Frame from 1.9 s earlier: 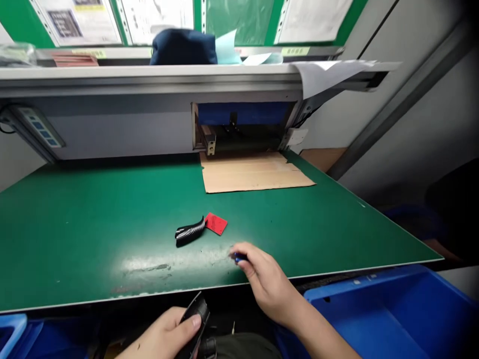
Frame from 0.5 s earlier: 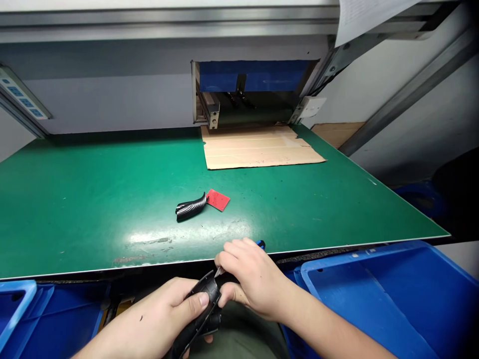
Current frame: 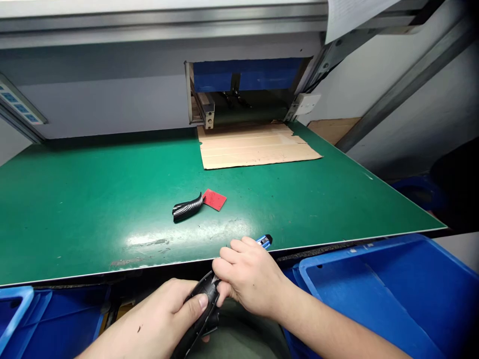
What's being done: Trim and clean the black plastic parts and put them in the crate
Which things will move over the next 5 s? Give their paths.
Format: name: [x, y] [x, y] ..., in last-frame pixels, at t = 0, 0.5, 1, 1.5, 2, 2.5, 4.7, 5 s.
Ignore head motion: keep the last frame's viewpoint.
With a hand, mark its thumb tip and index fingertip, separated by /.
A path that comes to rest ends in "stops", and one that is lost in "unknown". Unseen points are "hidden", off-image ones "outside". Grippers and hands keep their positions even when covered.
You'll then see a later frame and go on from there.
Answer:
blue utility knife: [258, 244] [244, 264] [263, 251] [267, 255] [269, 246] [261, 257] hidden [380, 297]
pair of black plastic shells: [199, 312] [196, 296] [194, 287] [201, 294] [202, 291] [210, 291] [314, 290] [333, 293]
left hand: [214, 292]/[215, 323] [205, 277]/[216, 273] [199, 261]/[201, 252] [207, 270]/[211, 261] [207, 264]/[210, 257] [216, 265]/[216, 255] unknown
right hand: [212, 292]/[227, 278] [224, 303]/[228, 278] [214, 281]/[223, 265] [213, 276]/[230, 275] [217, 278]/[232, 264] [221, 290]/[241, 286] [328, 294]/[334, 298] [365, 282]/[362, 290]

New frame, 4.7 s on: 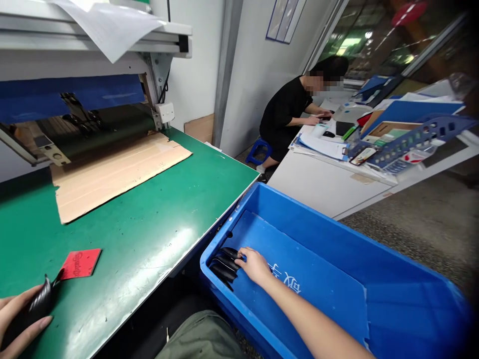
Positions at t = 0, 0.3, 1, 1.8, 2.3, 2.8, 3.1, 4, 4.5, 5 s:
blue utility knife: hidden [247, 243] outside outside outside outside outside [82, 354] outside [69, 351]
curved black plastic shell: hidden [21, 315] outside outside outside outside outside outside outside outside
curved black plastic shell: [45, 299] [45, 299] [45, 299] [45, 299] [45, 299] [45, 299] [45, 299] [31, 306] outside outside
right hand: [235, 257]/[240, 257] [237, 239]/[240, 244] unknown

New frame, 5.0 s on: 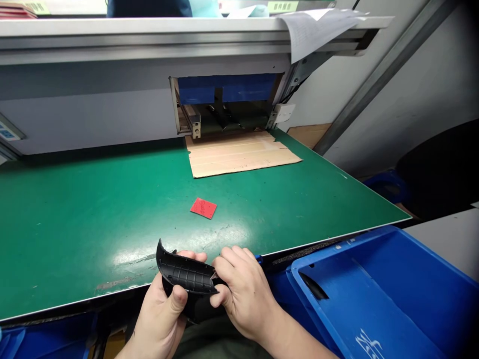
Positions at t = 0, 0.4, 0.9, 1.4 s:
blue utility knife: [253, 261] [240, 267] [222, 276] [242, 278]
right hand: [218, 299]/[219, 282] [219, 298]/[225, 291] [229, 303]/[217, 289] [258, 288]/[235, 298]

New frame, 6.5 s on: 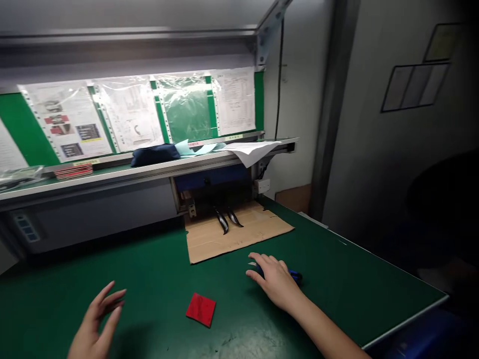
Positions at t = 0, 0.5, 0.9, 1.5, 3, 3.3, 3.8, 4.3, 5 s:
red cloth pad: [201, 309] [201, 309] [201, 309] [197, 314] [183, 320] [187, 310] [191, 305] [194, 298] [183, 312]
black plastic parts on a sprue: [227, 217] [231, 217] [231, 217] [133, 319] [141, 343] [141, 340] [148, 341] [153, 338] [142, 358]
right hand: [248, 271]/[247, 260] [256, 276]/[256, 261] [257, 271]/[258, 262] [191, 328]/[192, 310] [179, 326]/[171, 316] [179, 326]/[171, 313] [189, 309]/[180, 295] [194, 303]/[183, 298] outside/[162, 325]

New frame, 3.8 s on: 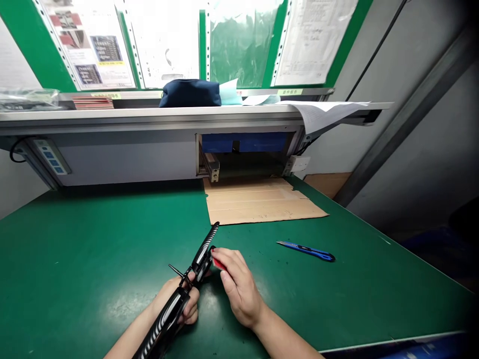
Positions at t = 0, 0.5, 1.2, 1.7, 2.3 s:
red cloth pad: [219, 262] [224, 258] [217, 270] [224, 274] [224, 274]
black plastic parts on a sprue: [184, 287] [188, 285] [192, 314] outside outside
left hand: [195, 271]/[205, 279] [196, 272]/[209, 272] [175, 316]/[184, 271] outside/[195, 315] outside
right hand: [224, 268]/[213, 253] [231, 265]/[218, 257] [203, 315]/[201, 279] [212, 343]/[206, 330] outside

